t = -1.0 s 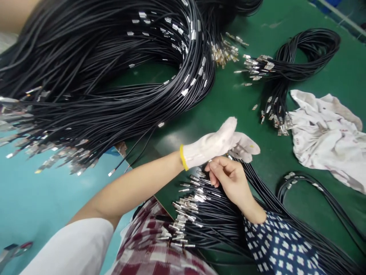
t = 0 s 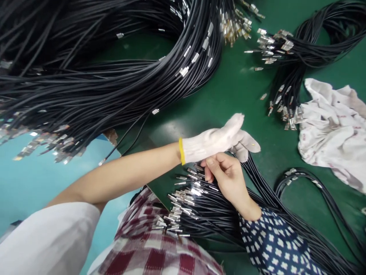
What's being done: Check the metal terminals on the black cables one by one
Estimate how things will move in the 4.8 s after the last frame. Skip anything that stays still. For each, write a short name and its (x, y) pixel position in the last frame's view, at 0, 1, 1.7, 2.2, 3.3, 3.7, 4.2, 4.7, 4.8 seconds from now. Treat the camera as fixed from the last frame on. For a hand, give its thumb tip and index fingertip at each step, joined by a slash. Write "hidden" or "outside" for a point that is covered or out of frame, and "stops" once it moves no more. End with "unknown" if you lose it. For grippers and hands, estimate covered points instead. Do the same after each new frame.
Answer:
left hand: (247, 113)/(262, 150) (249, 104)/(269, 127) (244, 112)/(272, 146) (243, 110)/(263, 143) (239, 102)/(259, 132) (237, 102)/(259, 131) (241, 103)/(258, 134) (237, 104)/(238, 116) (230, 114)/(232, 122)
right hand: (204, 157)/(203, 167) (203, 156)/(202, 167) (202, 156)/(201, 169) (201, 155)/(201, 167) (205, 158)/(201, 166) (207, 156)/(203, 165) (204, 156)/(200, 165) (238, 159)/(238, 157) (237, 161)/(239, 160)

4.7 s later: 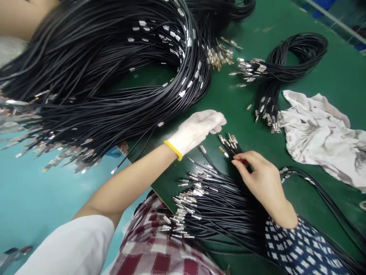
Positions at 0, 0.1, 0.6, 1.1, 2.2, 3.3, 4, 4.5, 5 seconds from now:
black cable with metal terminal: (226, 155) (226, 155) (226, 155) (226, 155) (226, 155) (225, 162) (223, 162) (223, 162) (227, 163)
left hand: (223, 114)/(227, 123) (220, 122)/(222, 128) (212, 147)/(212, 149) (199, 137)/(200, 140) (201, 168)/(204, 168) (224, 155)/(222, 163) (223, 155)/(221, 163) (237, 137)/(240, 147) (262, 125)/(270, 138)
right hand: (233, 160)/(232, 159) (232, 162)/(234, 162) (235, 161)/(235, 163) (210, 163)/(211, 165) (228, 157)/(227, 159) (228, 163)/(225, 170) (227, 160)/(223, 169) (225, 164)/(222, 173) (227, 164)/(223, 171)

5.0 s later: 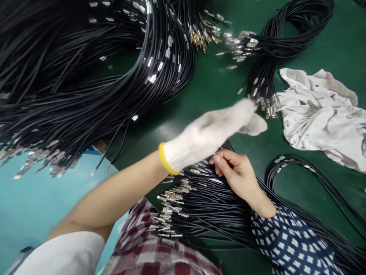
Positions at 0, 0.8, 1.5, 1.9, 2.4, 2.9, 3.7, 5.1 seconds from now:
black cable with metal terminal: (214, 155) (212, 159) (221, 148) (241, 143) (239, 148) (237, 149) (242, 144) (236, 147)
left hand: (244, 105)/(257, 121) (238, 113)/(262, 146) (230, 102)/(249, 130) (243, 139)/(247, 136) (248, 142)/(246, 144) (244, 142)/(243, 144) (248, 143)/(245, 146) (242, 139)/(242, 142)
right hand: (212, 156)/(210, 164) (210, 156)/(210, 170) (220, 153)/(211, 152) (236, 144)/(231, 149) (236, 147)/(227, 161) (234, 147)/(228, 163) (241, 148)/(231, 162) (235, 147)/(225, 155)

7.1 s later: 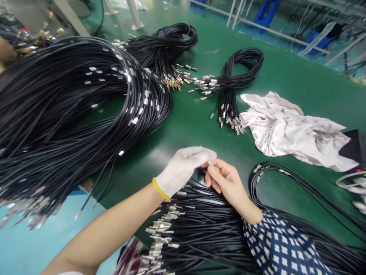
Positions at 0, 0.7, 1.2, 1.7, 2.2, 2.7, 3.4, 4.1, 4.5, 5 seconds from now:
black cable with metal terminal: (209, 163) (209, 162) (209, 164) (208, 163) (208, 163) (206, 163) (193, 178) (192, 176) hidden hidden
left hand: (210, 155)/(214, 157) (210, 155)/(214, 156) (209, 156)/(214, 156) (211, 160)/(218, 158) (210, 162)/(219, 162) (209, 162)/(214, 162) (200, 135)/(228, 159) (201, 133)/(226, 157) (180, 119)/(206, 137) (197, 139)/(201, 142)
right hand: (208, 164)/(203, 171) (208, 164)/(204, 172) (208, 165)/(202, 173) (206, 165)/(202, 173) (208, 165)/(203, 173) (206, 164)/(200, 174) (189, 178)/(191, 190) (188, 176)/(188, 187) (195, 183)/(183, 177) (204, 169)/(201, 170)

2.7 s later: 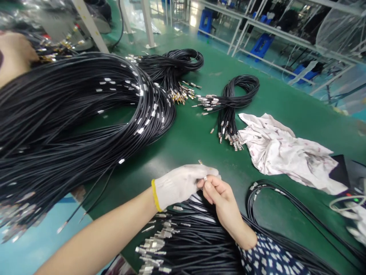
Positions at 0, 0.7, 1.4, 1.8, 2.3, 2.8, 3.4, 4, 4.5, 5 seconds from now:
black cable with metal terminal: (205, 178) (191, 193) (190, 191) hidden hidden hidden hidden hidden hidden hidden
left hand: (209, 178)/(214, 178) (201, 150)/(226, 176) (203, 148)/(225, 173) (184, 134)/(207, 153) (199, 154)/(202, 157) (208, 176)/(210, 178) (213, 178)/(213, 183) (204, 158)/(208, 171) (190, 187)/(192, 188) (181, 230)/(183, 219)
right hand: (206, 180)/(199, 190) (187, 193)/(188, 206) (187, 191)/(186, 203) (193, 199)/(182, 191) (204, 184)/(200, 185) (204, 186)/(206, 186) (203, 183)/(201, 198) (205, 184)/(199, 189) (190, 205)/(185, 203) (200, 187)/(200, 184)

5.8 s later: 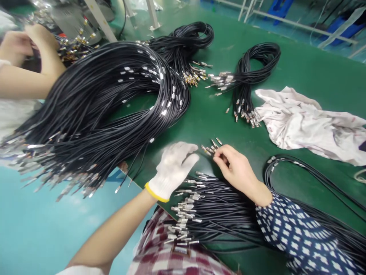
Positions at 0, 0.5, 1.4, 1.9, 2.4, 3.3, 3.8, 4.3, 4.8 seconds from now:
black cable with metal terminal: (213, 154) (202, 161) (200, 163) (202, 162) (202, 162) (202, 168) hidden hidden hidden
black cable with metal terminal: hidden hidden hidden hidden hidden hidden (210, 162) (199, 161) (199, 161)
left hand: (194, 153)/(197, 151) (197, 156)/(193, 165) (199, 157)/(194, 167) (199, 156)/(196, 166) (201, 157)/(196, 167) (196, 152)/(197, 159) (197, 150)/(199, 157) (197, 155)/(196, 165) (197, 155)/(195, 165)
right hand: (217, 157)/(216, 160) (203, 162)/(202, 168) (198, 162)/(201, 172) (202, 163)/(201, 170) (202, 162)/(203, 171) (205, 168)/(203, 166) (215, 162)/(216, 167) (199, 162)/(201, 170) (199, 161)/(201, 170)

